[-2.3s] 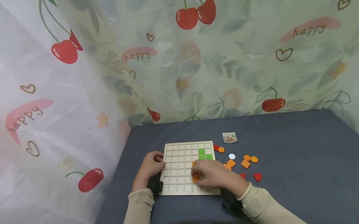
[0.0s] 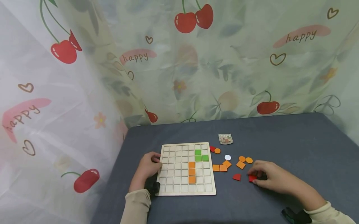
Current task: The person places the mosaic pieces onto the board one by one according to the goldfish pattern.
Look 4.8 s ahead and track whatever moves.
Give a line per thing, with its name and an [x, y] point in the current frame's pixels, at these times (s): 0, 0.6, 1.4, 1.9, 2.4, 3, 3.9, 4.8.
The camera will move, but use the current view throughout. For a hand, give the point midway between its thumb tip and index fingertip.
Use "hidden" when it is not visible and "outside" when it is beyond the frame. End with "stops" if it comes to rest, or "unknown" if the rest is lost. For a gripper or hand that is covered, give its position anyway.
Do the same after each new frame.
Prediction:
red quarter-circle tile: [252, 178] [232, 176] [200, 178] stops
orange square tile: [241, 165] [241, 165] [241, 165] [241, 165] [241, 165] [241, 165] [241, 165] [233, 164]
right hand: [246, 177] [228, 174] [198, 176] [198, 177] [198, 177] [218, 165] [237, 164] [228, 163]

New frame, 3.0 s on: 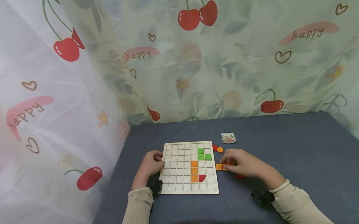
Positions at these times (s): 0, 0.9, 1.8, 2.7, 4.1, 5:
orange square tile: [244, 164] [244, 164] [236, 163] [190, 162] [187, 164] [187, 164]
right hand: [221, 164] [240, 163] [231, 162] [188, 161] [189, 160] [226, 163]

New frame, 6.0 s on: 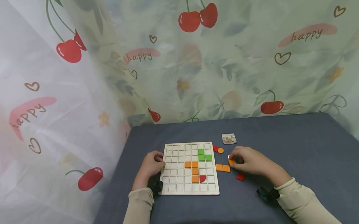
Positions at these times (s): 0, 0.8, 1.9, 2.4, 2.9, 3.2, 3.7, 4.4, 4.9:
orange square tile: [232, 162] [199, 165] [187, 172] stops
orange square tile: [227, 168] [227, 168] [227, 168] [227, 168] [226, 168] [226, 168] [226, 168] [224, 165] [203, 166]
right hand: [228, 162] [197, 165] [187, 170] [186, 170] [200, 164] [213, 164] [222, 167] [220, 165] [200, 165]

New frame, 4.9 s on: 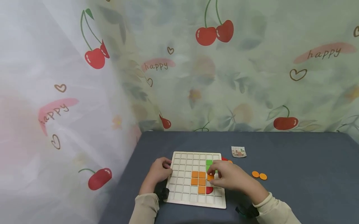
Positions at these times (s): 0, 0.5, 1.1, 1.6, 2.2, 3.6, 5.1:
orange square tile: [210, 177] [194, 184] [194, 188] stops
red quarter-circle tile: [250, 193] [250, 193] [250, 193] [250, 193] [250, 193] [249, 192] [236, 187]
right hand: [207, 176] [193, 183] [193, 187] [193, 187] [193, 186] [245, 190] [233, 186]

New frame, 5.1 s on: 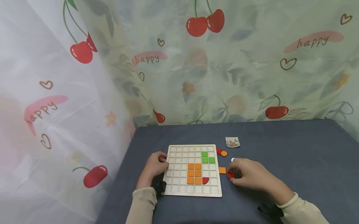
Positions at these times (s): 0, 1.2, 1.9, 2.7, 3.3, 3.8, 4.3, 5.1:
red quarter-circle tile: [231, 175] [183, 179] stops
white round eye tile: [233, 159] [233, 159] [233, 159] [234, 160] [234, 160] [224, 162] [212, 165] [183, 171]
right hand: [228, 175] [182, 177] [187, 173] [228, 159] [228, 159] [220, 161] [210, 164] [183, 171]

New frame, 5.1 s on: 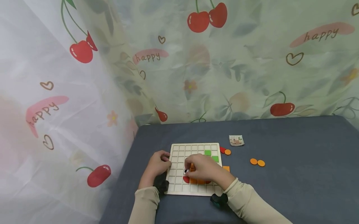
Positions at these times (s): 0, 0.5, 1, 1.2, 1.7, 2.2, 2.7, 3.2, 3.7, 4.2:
orange square tile: [226, 169] [226, 169] [226, 169] [226, 169] [226, 169] [226, 169] [227, 167] [209, 164] [191, 164] [188, 165]
right hand: [186, 170] [187, 170] [188, 168] [195, 163] [221, 164] [224, 167] [224, 166] [207, 163] [189, 163] [187, 162]

